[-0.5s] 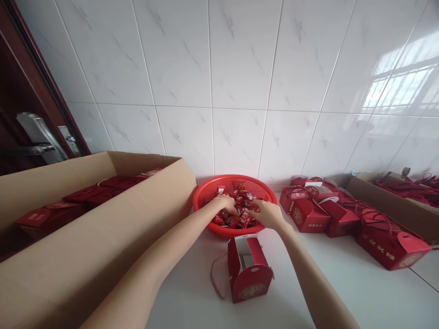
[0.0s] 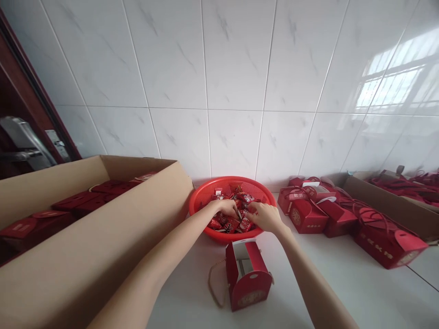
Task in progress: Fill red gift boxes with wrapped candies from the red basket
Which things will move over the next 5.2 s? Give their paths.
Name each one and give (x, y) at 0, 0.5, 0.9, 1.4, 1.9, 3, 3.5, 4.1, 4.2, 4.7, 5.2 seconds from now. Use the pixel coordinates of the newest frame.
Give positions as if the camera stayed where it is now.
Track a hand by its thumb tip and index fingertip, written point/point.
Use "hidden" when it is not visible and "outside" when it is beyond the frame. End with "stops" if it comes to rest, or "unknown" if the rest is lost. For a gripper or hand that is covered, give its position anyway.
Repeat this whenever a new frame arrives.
bunch of red wrapped candies: hidden hidden hidden hidden hidden (247, 197) (247, 198) (250, 196) (250, 197) (252, 200) (255, 200)
left hand: (236, 222)/(235, 221) (240, 200)/(243, 199) (242, 199)/(245, 195) (238, 193)/(244, 191) (243, 200)/(248, 189) (248, 204)/(251, 201) (248, 205)/(250, 202) (234, 215)/(237, 215) (231, 218)/(235, 216) (239, 206)/(237, 210) (243, 195)/(239, 201)
right hand: (246, 212)/(250, 214) (248, 212)/(250, 197) (246, 209)/(250, 202) (247, 212)/(252, 217) (247, 206)/(250, 205) (247, 194)/(249, 200) (247, 193)/(252, 200) (251, 192)/(257, 199) (251, 193)/(257, 199) (252, 194)/(259, 200) (253, 187)/(259, 201)

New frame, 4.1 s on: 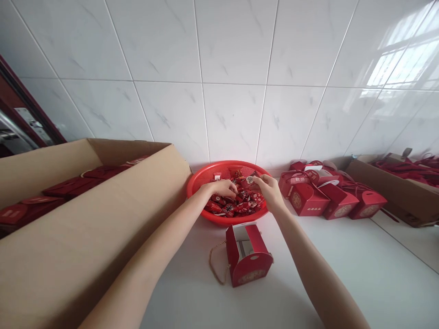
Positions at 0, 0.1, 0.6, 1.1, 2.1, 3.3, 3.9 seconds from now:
small white and red candy: hidden hidden (236, 189) (241, 183) (232, 174) hidden hidden
left hand: (233, 199)/(237, 198) (231, 202)/(235, 200) (238, 190)/(236, 194) (243, 179)/(239, 185) (245, 182)/(232, 181) (245, 180)/(242, 182) (248, 189)/(250, 184)

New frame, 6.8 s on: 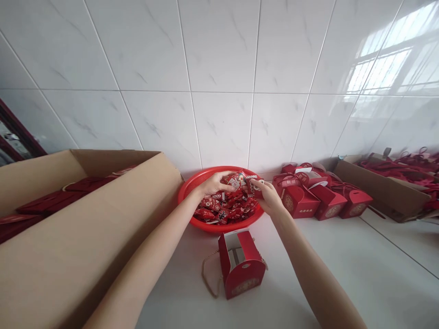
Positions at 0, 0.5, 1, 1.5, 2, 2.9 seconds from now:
small white and red candy: hidden (210, 184) (210, 184) (210, 184) (210, 184) (214, 171)
left hand: (238, 189)/(240, 173) (219, 200)/(218, 198) unknown

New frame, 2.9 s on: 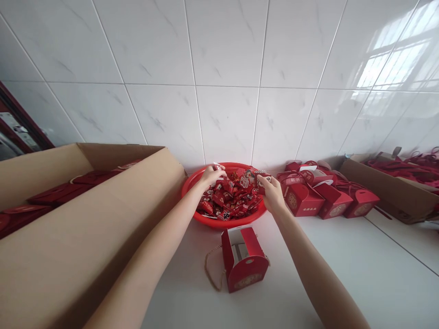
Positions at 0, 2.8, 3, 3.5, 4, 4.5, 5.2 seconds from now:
small white and red candy: (217, 167) (213, 180) stops

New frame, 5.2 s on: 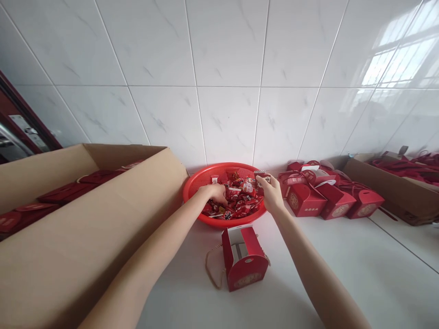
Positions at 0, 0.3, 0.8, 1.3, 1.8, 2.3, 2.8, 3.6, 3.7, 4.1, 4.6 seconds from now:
left hand: (226, 209)/(221, 205) (230, 211)/(220, 207) (234, 220)/(227, 213) (232, 219)/(230, 212) (234, 213)/(239, 208) (229, 194)/(237, 183) (231, 185)/(231, 172) (216, 188)/(225, 192) (212, 191)/(222, 193) (213, 199)/(223, 201) (217, 207)/(221, 206)

